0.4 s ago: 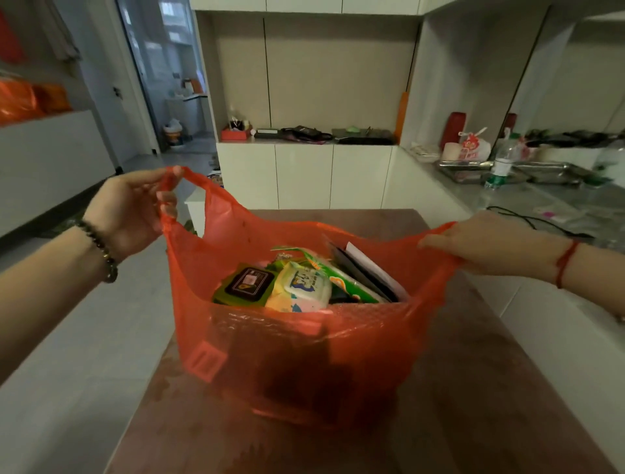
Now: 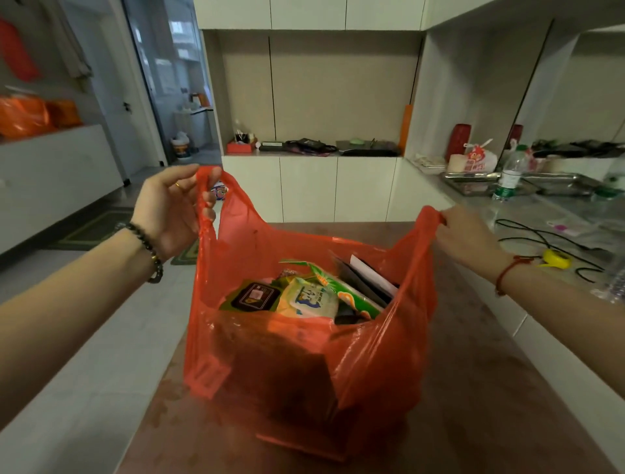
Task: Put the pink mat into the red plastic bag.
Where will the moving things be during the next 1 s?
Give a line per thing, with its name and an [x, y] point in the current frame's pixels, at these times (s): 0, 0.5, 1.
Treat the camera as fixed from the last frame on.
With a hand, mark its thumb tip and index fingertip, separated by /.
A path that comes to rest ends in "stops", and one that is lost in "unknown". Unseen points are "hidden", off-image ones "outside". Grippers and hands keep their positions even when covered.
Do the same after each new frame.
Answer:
red plastic bag filled with items: [309, 342] [321, 302] [332, 273]
left hand: [196, 166]/[220, 169] [229, 127]/[257, 134] [203, 104]/[240, 118]
right hand: [436, 225]/[438, 242] [430, 175]/[421, 167] [424, 125]/[418, 105]

